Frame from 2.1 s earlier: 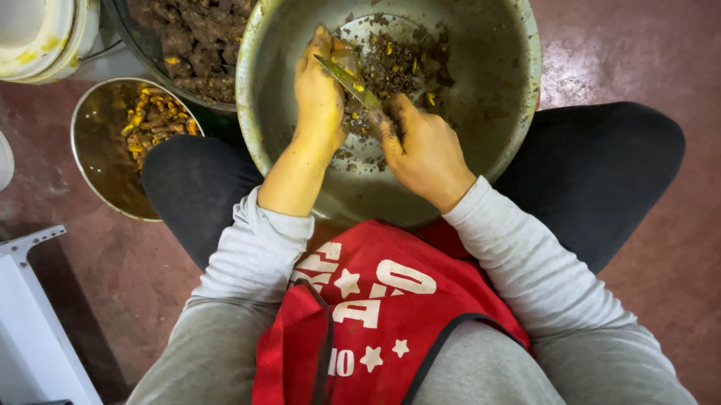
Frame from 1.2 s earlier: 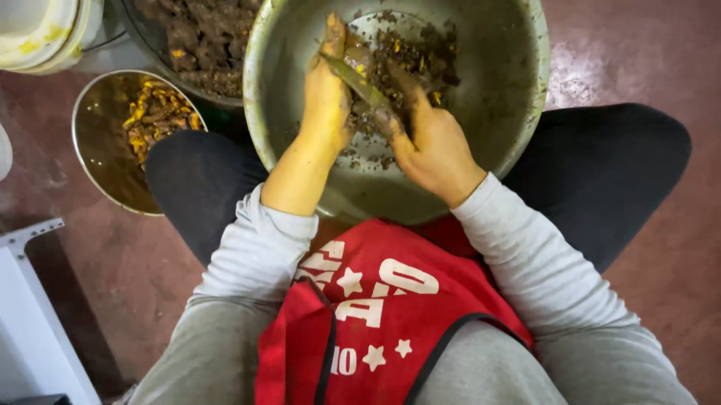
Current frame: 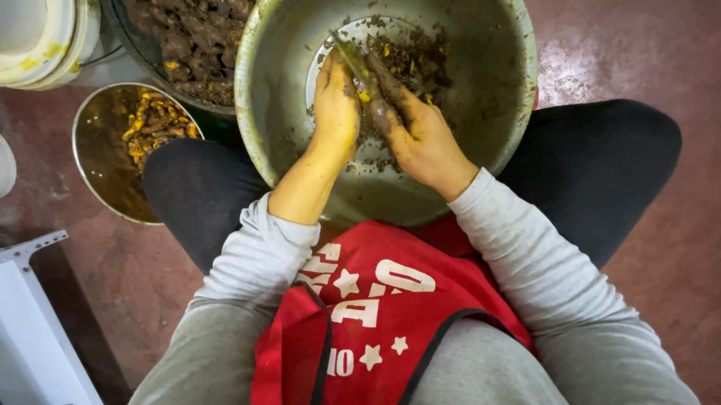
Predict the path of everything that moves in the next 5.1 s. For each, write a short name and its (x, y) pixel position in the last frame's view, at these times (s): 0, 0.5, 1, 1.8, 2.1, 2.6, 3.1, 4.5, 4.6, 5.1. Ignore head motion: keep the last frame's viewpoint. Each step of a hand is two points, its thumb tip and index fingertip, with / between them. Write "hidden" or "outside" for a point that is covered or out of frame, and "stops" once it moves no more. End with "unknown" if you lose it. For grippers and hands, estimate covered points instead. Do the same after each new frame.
small kitchen knife: (366, 81) (384, 62) (362, 93) (361, 91) (374, 70) (363, 84) (361, 90) (365, 87) (365, 87) (385, 70)
left hand: (339, 54)/(342, 48) (353, 49)/(368, 64) (349, 40)/(365, 55) (344, 40)/(360, 63) (353, 46)/(377, 47) (351, 45)/(369, 55) (344, 37)/(367, 66) (347, 42)/(343, 57) (346, 52)/(347, 57) (346, 35)/(370, 36)
right hand: (376, 108)/(372, 60) (396, 80)/(388, 104) (374, 116)/(380, 59) (373, 115)/(374, 62) (386, 99)/(380, 72) (379, 113)/(378, 69) (374, 117)/(379, 65) (380, 116)/(378, 66) (380, 117)/(377, 70) (395, 89)/(395, 121)

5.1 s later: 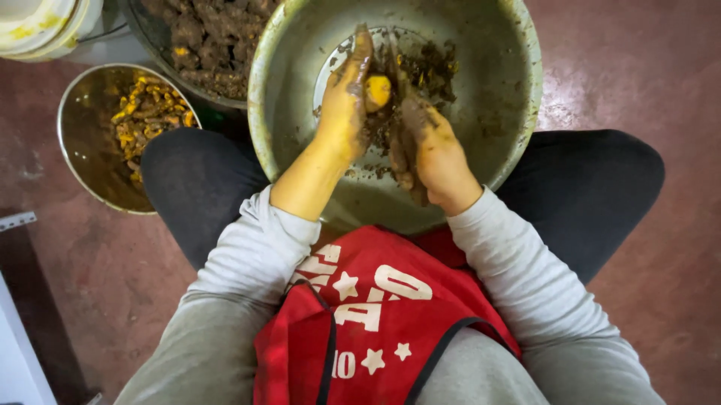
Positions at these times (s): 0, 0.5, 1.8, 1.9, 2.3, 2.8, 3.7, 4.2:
small kitchen knife: (398, 81) (424, 70) (422, 61) (427, 62) (435, 66) (401, 59) (384, 62) (375, 74)
thick muddy turmeric root: (376, 91) (364, 54) (403, 81) (406, 77) (377, 68) (378, 84) (373, 81) (370, 80)
left hand: (365, 43)/(383, 46) (349, 28)/(380, 25) (404, 80)/(409, 55) (397, 69)/(407, 40) (371, 52)/(382, 36) (370, 59)/(381, 64) (365, 62)/(371, 80) (371, 68)/(374, 73)
right hand: (406, 100)/(402, 131) (430, 96)/(396, 95) (425, 84)/(423, 54) (432, 85)/(434, 49) (434, 90)/(427, 69) (395, 113)/(426, 68) (371, 94)/(409, 74) (375, 96)/(396, 79)

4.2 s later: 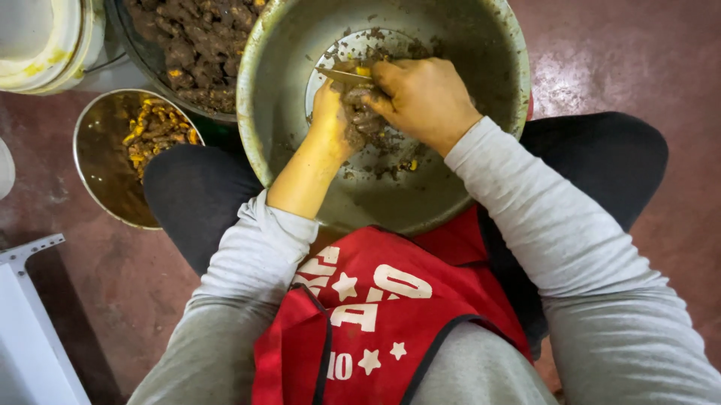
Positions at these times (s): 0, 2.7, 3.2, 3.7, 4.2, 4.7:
small kitchen knife: (363, 78) (387, 80) (405, 42) (391, 44) (384, 42) (384, 53)
thick muddy turmeric root: (359, 83) hidden (380, 67) (378, 69) (368, 64) (370, 58)
left hand: (360, 72)/(362, 76) (402, 199)/(404, 223) (360, 52)/(372, 53) (362, 47)/(380, 46) (351, 47)/(368, 51) (356, 38)/(373, 39)
right hand: (365, 99)/(384, 80) (379, 106)/(406, 83) (387, 83)/(386, 57) (388, 85)/(413, 64) (380, 72)/(410, 63) (383, 74)/(404, 73)

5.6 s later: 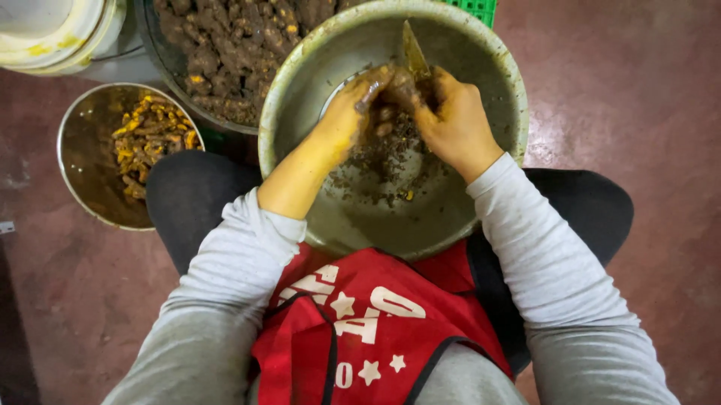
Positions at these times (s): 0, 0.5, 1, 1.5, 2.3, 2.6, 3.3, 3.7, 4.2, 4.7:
small kitchen knife: (419, 70) (409, 80) (406, 81) (417, 78) (390, 98) (396, 94) (389, 100) (418, 70) (401, 83) (389, 95)
thick muddy turmeric root: (399, 87) (389, 89) (388, 92) (394, 85) (386, 89) (389, 87) (385, 87) (389, 76) (385, 99) (378, 98)
left hand: (391, 71)/(399, 77) (370, 74)/(380, 73) (379, 78)/(391, 84) (384, 57)/(402, 64) (374, 96)/(381, 87) (370, 66)/(391, 81) (363, 57)/(383, 91) (368, 54)/(397, 55) (368, 66)/(396, 99) (371, 85)/(392, 104)
right hand: (405, 90)/(415, 91) (394, 104)/(427, 105) (393, 115)/(423, 97) (397, 106)/(419, 95) (391, 118)/(406, 107) (394, 113)/(409, 109) (390, 116)/(408, 115) (391, 103)/(421, 95) (381, 121)/(404, 95) (388, 114)/(403, 114)

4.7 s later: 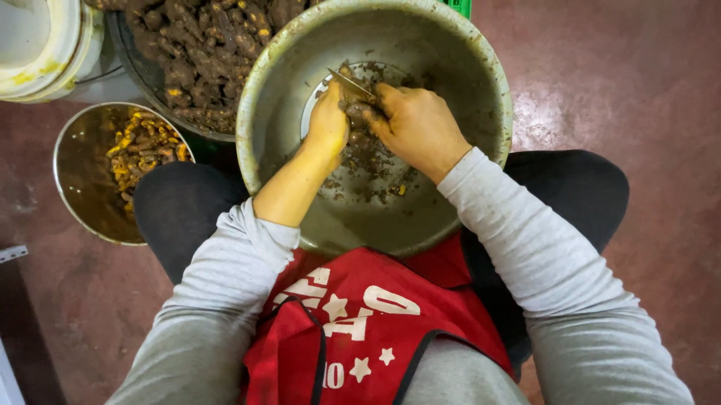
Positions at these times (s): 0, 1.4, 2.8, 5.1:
small kitchen knife: (365, 91) (369, 94) (367, 95) (390, 114)
thick muddy turmeric root: (355, 96) (358, 97) (357, 80) hidden
left hand: (344, 83)/(371, 100) (336, 60)/(360, 94) (336, 62)/(356, 73) unknown
right hand: (366, 111)/(381, 109) (368, 109)/(383, 110) (368, 108)/(381, 106) (388, 144)/(406, 125)

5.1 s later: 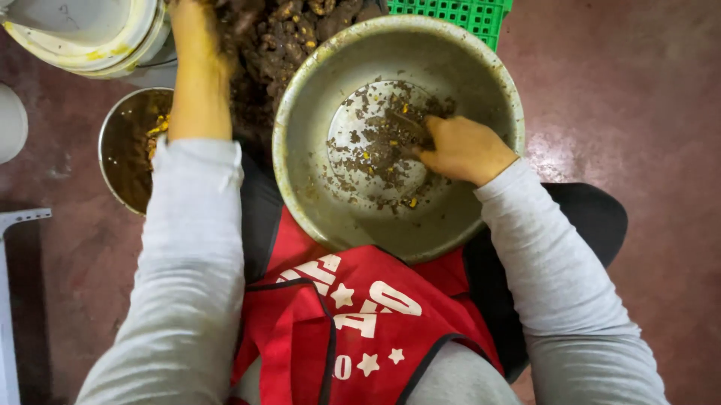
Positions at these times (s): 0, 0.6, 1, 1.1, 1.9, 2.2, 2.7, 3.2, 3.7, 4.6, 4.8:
small kitchen knife: (417, 125) (412, 99) (409, 104) (411, 98) (410, 100) (414, 107) (391, 128) (408, 113) (388, 129) (387, 124) (378, 143)
right hand: (412, 150)/(430, 137) (404, 128)/(416, 117) (405, 124)/(418, 108) (412, 117)/(422, 108) (410, 130)/(424, 123) (411, 135)/(426, 133) (398, 148)/(413, 145) (405, 139)/(421, 138) (392, 151)/(406, 148) (392, 150)/(406, 144) (386, 160)/(399, 151)

